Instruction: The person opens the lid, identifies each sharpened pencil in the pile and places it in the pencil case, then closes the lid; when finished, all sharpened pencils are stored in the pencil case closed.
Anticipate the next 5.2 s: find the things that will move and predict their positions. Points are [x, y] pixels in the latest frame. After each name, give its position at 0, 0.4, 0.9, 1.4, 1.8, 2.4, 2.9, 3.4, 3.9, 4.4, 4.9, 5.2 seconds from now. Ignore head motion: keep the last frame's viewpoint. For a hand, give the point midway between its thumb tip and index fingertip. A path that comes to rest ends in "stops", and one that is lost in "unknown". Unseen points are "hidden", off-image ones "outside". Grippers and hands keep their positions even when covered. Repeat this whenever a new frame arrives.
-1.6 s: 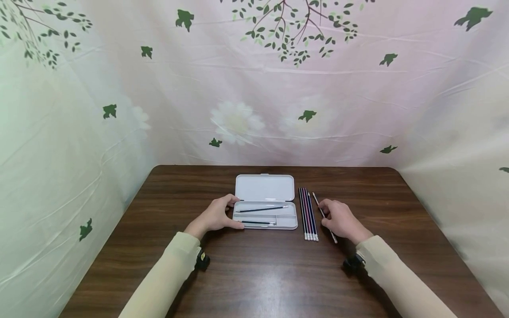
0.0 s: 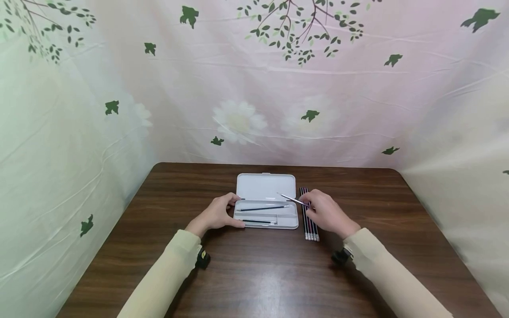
dark striped sharpened pencil: [303, 204] [286, 209] [272, 209] [264, 209] stops
dark striped sharpened pencil: [314, 216] [314, 216] [314, 216] [314, 216] [314, 216] [314, 216] [314, 216] [315, 217] [318, 217] [319, 218] [323, 219] [330, 216]
right hand: [310, 207] [299, 211] [284, 209] [270, 209] [286, 209] [314, 211] [319, 213] [320, 213] [323, 213] [323, 215] [325, 216] [331, 214]

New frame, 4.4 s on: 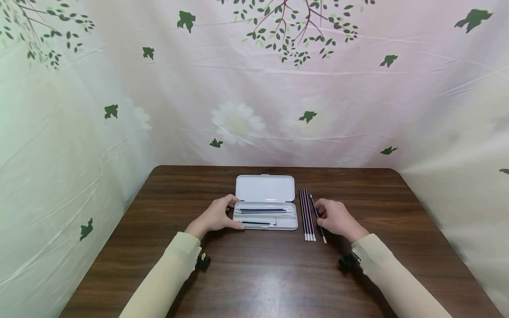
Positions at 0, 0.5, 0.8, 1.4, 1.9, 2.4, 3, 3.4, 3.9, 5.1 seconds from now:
dark striped sharpened pencil: [318, 218] [322, 220] [329, 217] [314, 206] [286, 210] [271, 211] [264, 211] stops
right hand: [321, 215] [324, 216] [330, 214] [317, 208] [297, 212] [287, 213] [268, 212] [273, 210] [296, 198] [297, 195]

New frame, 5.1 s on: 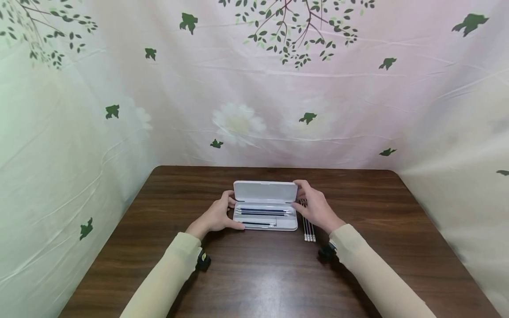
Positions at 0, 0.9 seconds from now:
right hand: [297, 196] [295, 217]

